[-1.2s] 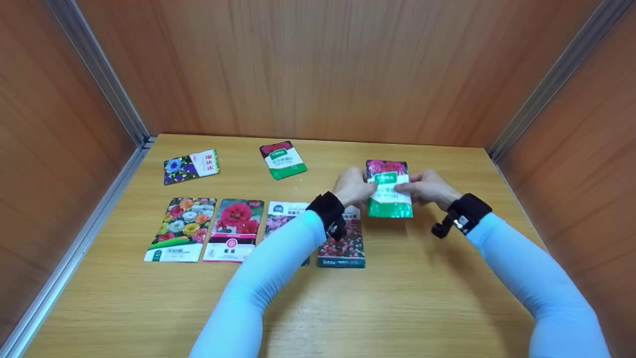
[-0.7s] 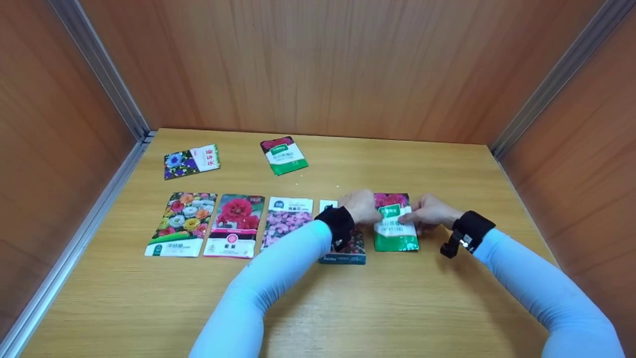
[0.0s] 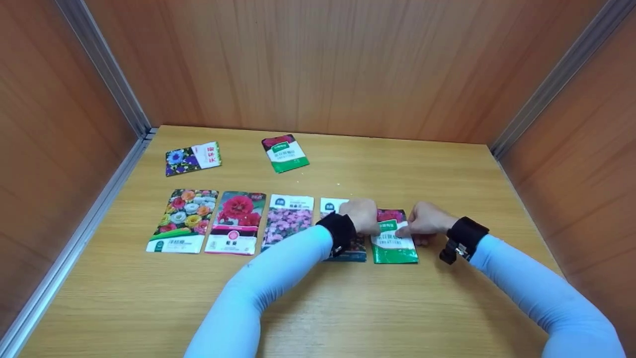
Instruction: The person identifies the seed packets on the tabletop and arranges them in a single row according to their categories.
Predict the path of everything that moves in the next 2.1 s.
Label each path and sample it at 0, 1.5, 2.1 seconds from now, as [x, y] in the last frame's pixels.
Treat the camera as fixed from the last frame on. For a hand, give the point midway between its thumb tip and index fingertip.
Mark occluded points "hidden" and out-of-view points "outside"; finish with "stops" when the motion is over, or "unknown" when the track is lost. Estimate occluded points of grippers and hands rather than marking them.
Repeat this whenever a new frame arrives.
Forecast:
left hand: [369, 229] [269, 150] [271, 147]
right hand: [401, 237] [322, 150] [299, 152]

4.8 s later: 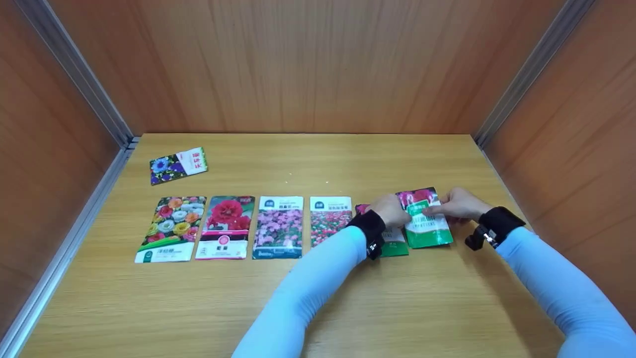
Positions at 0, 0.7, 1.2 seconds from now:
left hand: [400, 221] [401, 223] [329, 183]
right hand: [431, 215] [427, 222] [414, 213]

